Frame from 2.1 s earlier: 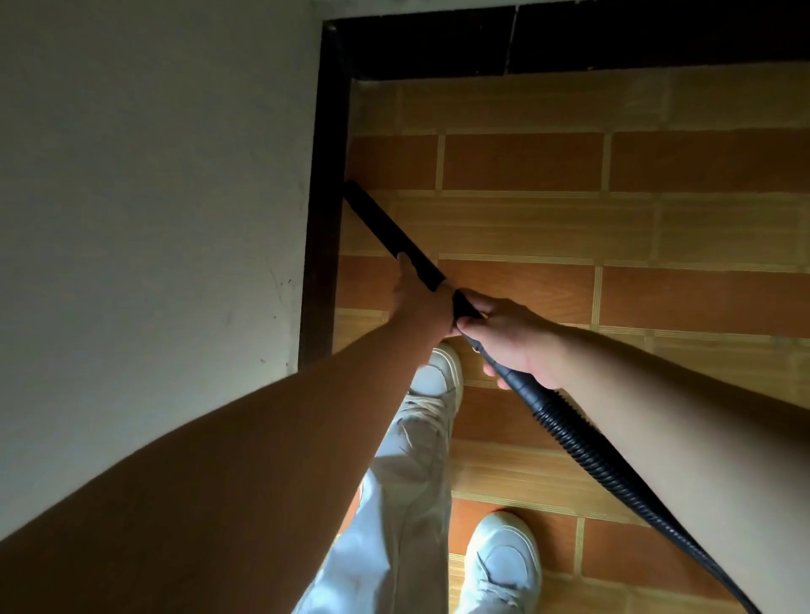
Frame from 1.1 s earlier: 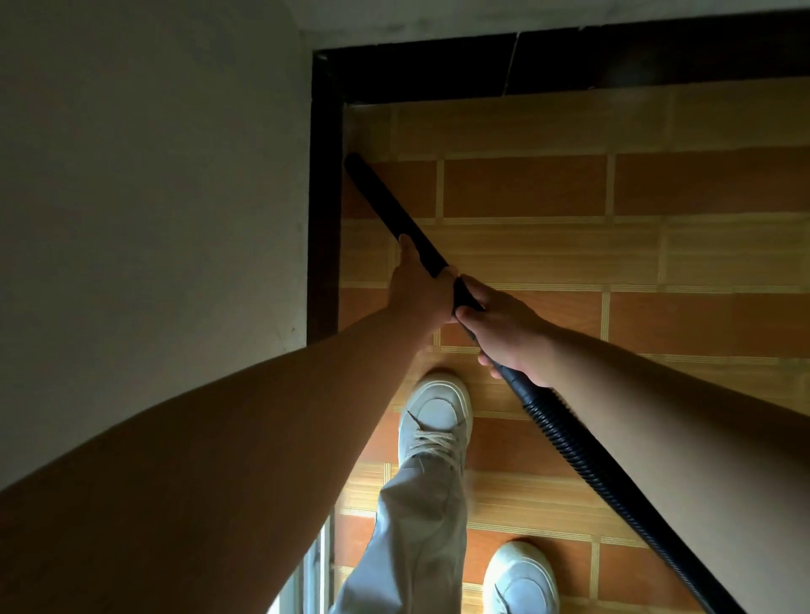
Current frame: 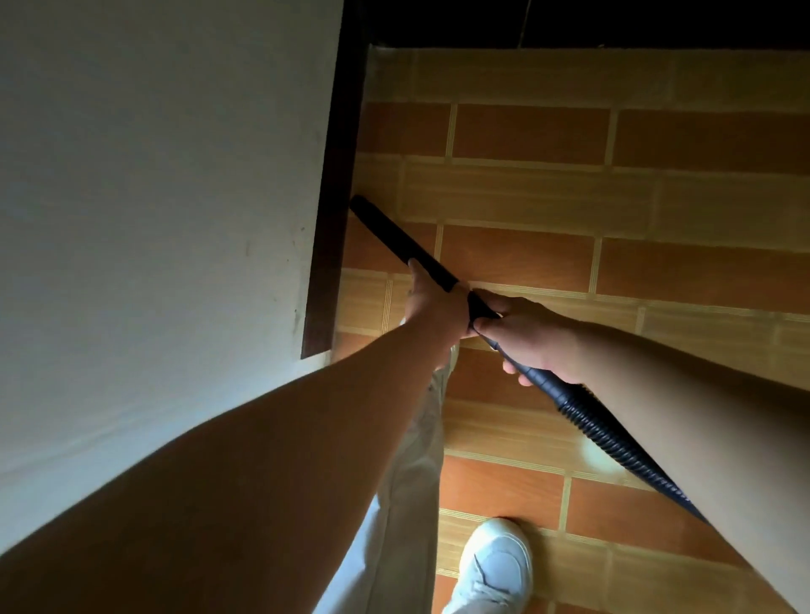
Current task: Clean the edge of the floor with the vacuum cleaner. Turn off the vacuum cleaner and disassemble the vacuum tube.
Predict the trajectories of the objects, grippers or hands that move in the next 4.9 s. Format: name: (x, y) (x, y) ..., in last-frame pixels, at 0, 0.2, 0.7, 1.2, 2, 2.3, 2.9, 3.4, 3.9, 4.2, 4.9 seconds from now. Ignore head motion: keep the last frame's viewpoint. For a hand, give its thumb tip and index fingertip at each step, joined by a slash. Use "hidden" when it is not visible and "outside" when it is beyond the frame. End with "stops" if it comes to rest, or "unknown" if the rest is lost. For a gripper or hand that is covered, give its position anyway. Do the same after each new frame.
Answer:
black vacuum tube with hose: (442, 276) (441, 328) (434, 418) (471, 429) hidden hidden hidden outside outside outside outside
left hand: (457, 291)/(424, 265) (460, 337)/(431, 320) (453, 422)/(428, 407) (486, 450)/(460, 404) unknown
right hand: (475, 318)/(468, 306) (484, 374)/(469, 365) (474, 460)/(460, 463) (505, 500)/(516, 489) unknown

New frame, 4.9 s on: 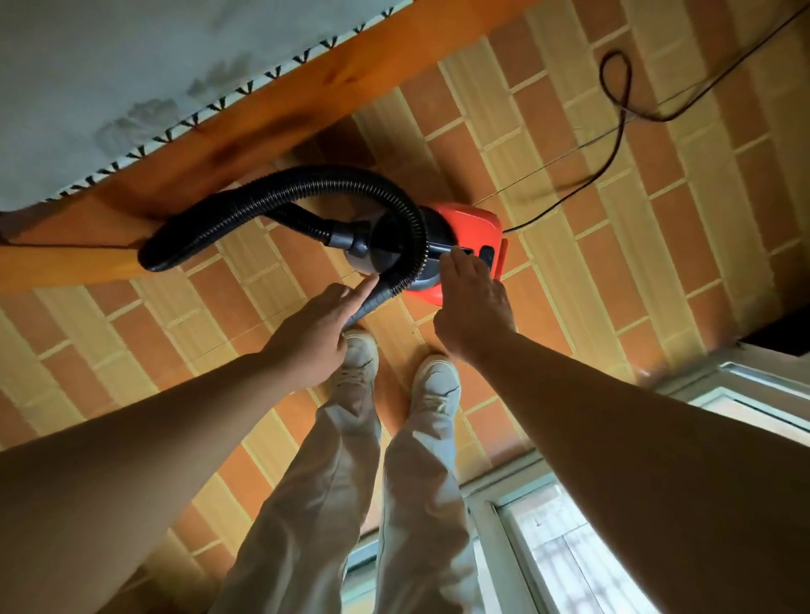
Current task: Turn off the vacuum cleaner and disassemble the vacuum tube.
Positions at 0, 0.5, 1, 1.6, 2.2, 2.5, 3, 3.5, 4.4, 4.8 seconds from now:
black vacuum tube with hose: (367, 304) (392, 287) (419, 259) (428, 270) (430, 269) (430, 269) (429, 269) (428, 270) (366, 324) (395, 251)
left hand: (343, 338)/(372, 268) (368, 324)/(393, 254) (396, 301)/(421, 235) (402, 312)/(424, 239) (400, 311)/(424, 240) (400, 311)/(423, 242) (399, 310)/(423, 241) (413, 299)/(420, 224) (399, 237)/(377, 222) (369, 212)/(357, 191)
right hand: (452, 307)/(448, 249) (449, 304)/(448, 249) (448, 304)/(445, 253) (483, 325)/(481, 304) (468, 323)/(476, 280) (469, 318)/(478, 272) (464, 322)/(467, 287) (437, 285)/(437, 275) (359, 302)/(371, 283) (394, 272)/(405, 253)

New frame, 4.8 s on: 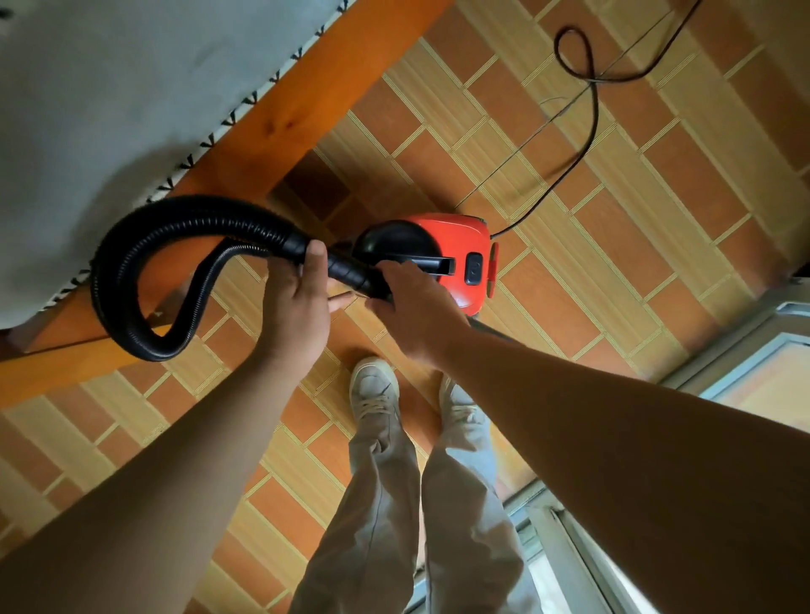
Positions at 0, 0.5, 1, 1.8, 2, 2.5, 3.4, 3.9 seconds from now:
black vacuum tube with hose: (361, 277) (535, 249) (470, 221) (468, 221) (478, 213) (521, 199) outside outside
red canister vacuum cleaner: (428, 257) (428, 257) (428, 257) (428, 257) (428, 257) (441, 255) (557, 281) (566, 288)
left hand: (320, 246)/(308, 228) (381, 255)/(430, 288) (417, 299)/(398, 292) (412, 292)/(405, 272) (395, 280)/(406, 236) (408, 272)/(436, 254) (529, 274)/(548, 278) (554, 247)/(583, 244)
right hand: (366, 297)/(375, 276) (435, 274)/(436, 249) (473, 255)/(463, 231) (444, 266)/(453, 267) (443, 273)/(453, 271) (455, 265)/(462, 259) (570, 278)/(576, 281) (572, 269)/(573, 275)

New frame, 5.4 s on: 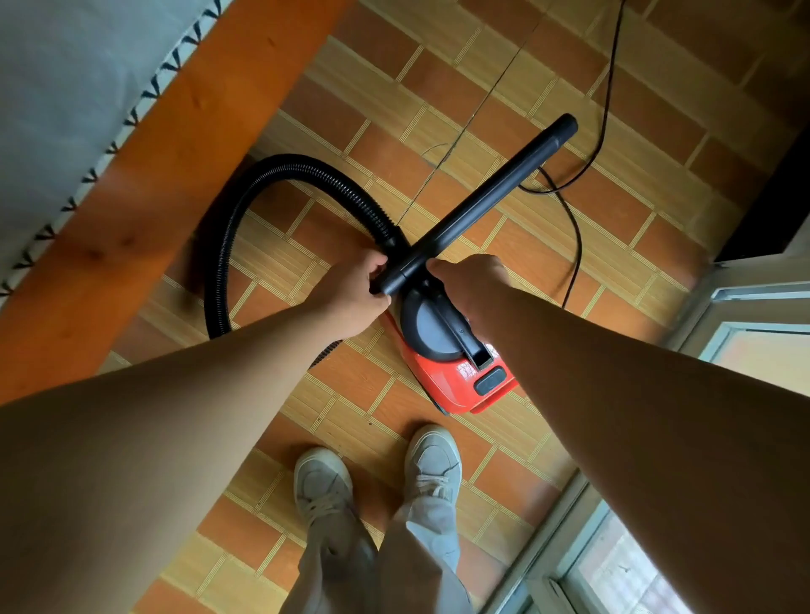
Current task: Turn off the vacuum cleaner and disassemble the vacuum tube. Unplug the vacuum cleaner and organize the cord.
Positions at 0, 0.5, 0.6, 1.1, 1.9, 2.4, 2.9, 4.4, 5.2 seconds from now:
black vacuum tube with hose: (440, 235) (440, 257) stops
left hand: (386, 298)/(382, 259) (438, 340)/(436, 261) (493, 376)/(481, 251) unknown
right hand: (432, 255)/(454, 279) (516, 317)/(531, 294) (595, 342)/(605, 287) unknown

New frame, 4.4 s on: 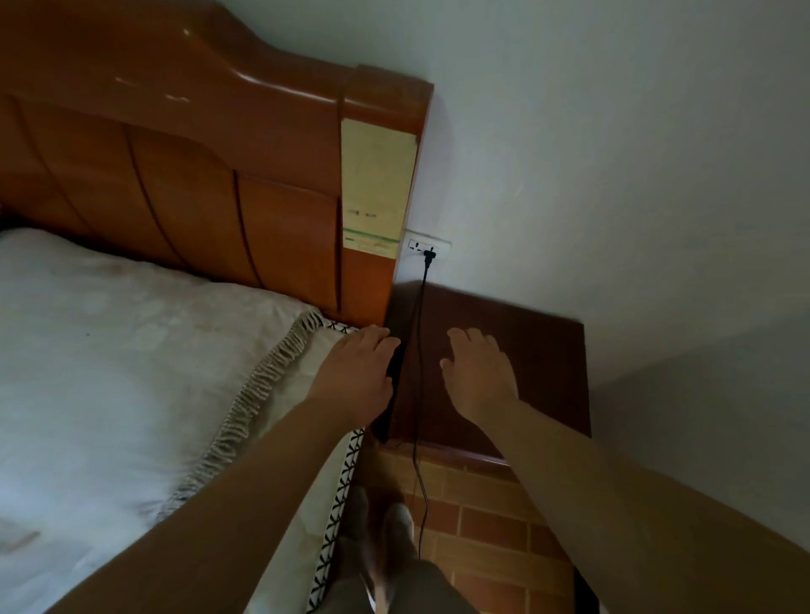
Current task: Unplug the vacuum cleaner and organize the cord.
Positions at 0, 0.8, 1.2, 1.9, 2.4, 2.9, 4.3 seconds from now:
black power cord: (419, 405) (419, 405) (425, 284) (411, 329) (491, 425) outside outside
left hand: (390, 370)/(398, 327) (408, 345)/(409, 312) (398, 350)/(398, 320) (389, 360)/(389, 327) (455, 412)/(467, 360) (572, 577)/(615, 533) outside
right hand: (445, 355)/(451, 329) (433, 271)/(437, 281) (425, 261)/(427, 266) (410, 289)/(412, 304) (484, 367)/(489, 388) (655, 571)/(649, 600) outside

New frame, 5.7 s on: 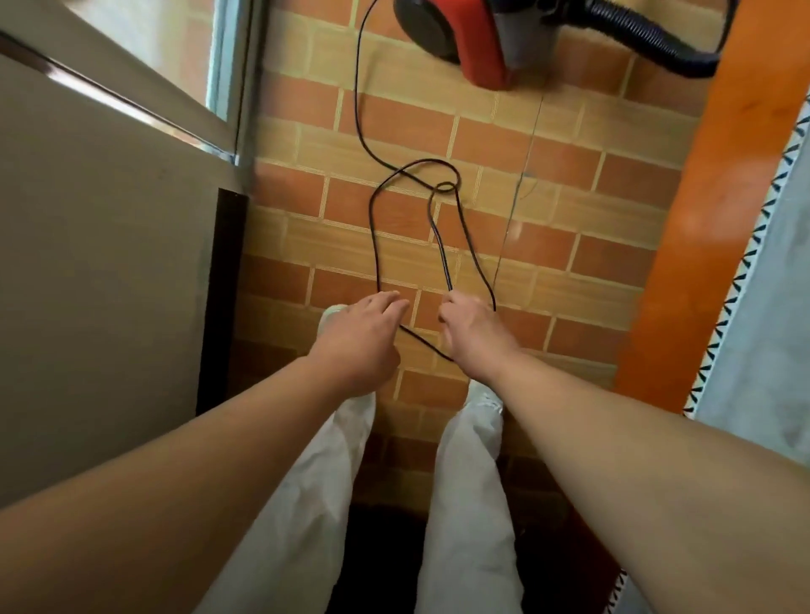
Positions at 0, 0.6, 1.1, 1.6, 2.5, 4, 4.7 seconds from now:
black power cord: (430, 209) (462, 204) (445, 214) (428, 206) (393, 221) (576, 128) (495, 87)
left hand: (385, 344)/(408, 291) (425, 311)/(439, 279) (389, 323)/(398, 292) (351, 301)/(352, 273) (381, 301)/(397, 286) (459, 138)/(475, 113) (393, 46)/(431, 48)
right hand: (457, 328)/(446, 328) (477, 314)/(495, 299) (461, 308)/(459, 308) (442, 288)/(459, 289) (395, 266)/(393, 279) (587, 151)/(576, 175) (486, 103)/(474, 113)

